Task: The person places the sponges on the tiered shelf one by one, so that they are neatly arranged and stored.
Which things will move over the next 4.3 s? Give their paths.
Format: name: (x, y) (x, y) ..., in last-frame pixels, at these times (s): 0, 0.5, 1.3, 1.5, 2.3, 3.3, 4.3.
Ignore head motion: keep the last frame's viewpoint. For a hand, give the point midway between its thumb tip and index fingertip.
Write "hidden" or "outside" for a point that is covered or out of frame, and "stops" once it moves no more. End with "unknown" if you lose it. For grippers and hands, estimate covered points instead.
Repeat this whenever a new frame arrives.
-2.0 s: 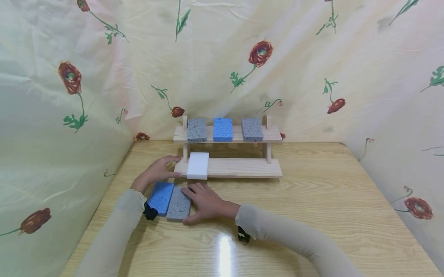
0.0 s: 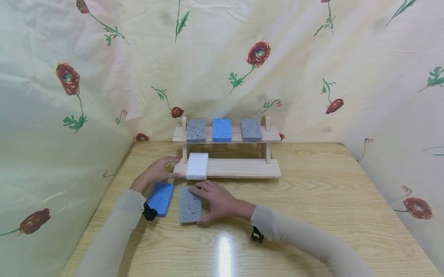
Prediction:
gray speckled sponge: (191, 205) (193, 202) (197, 194) (198, 191) (203, 183) (211, 177) (218, 172)
right hand: (200, 205) (203, 203) (207, 196) (208, 193) (213, 185) (222, 180) (230, 174)

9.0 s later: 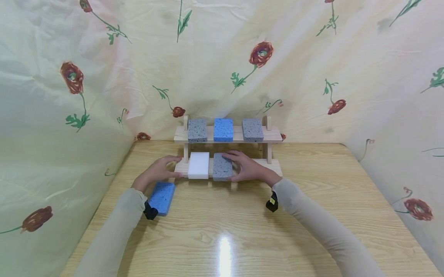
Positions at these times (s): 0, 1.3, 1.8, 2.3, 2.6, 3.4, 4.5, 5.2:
right hand: (232, 167) (232, 168) (232, 168) (232, 168) (232, 168) (217, 169) (188, 198) (180, 200)

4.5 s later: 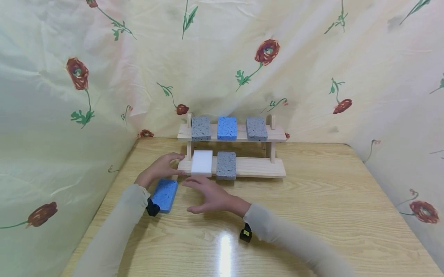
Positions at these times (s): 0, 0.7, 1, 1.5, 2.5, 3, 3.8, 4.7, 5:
blue speckled sponge: (164, 195) (164, 195) (164, 195) (164, 195) (164, 196) (164, 196) (168, 197) (177, 202) (182, 203)
right hand: (192, 197) (183, 198) (180, 198) (176, 198) (174, 197) (174, 197) (179, 198) (188, 202) (193, 203)

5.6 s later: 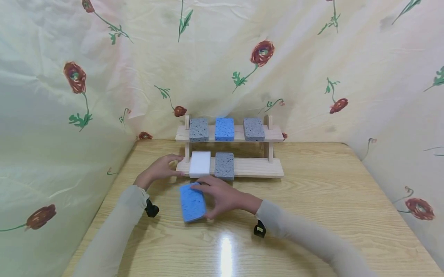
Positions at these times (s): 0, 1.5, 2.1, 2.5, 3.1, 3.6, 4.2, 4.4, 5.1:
blue speckled sponge: (193, 202) (218, 179) (230, 174) (241, 171) (250, 168) (251, 169) stops
right hand: (204, 202) (231, 179) (244, 175) (253, 172) (262, 170) (263, 171) (265, 169) stops

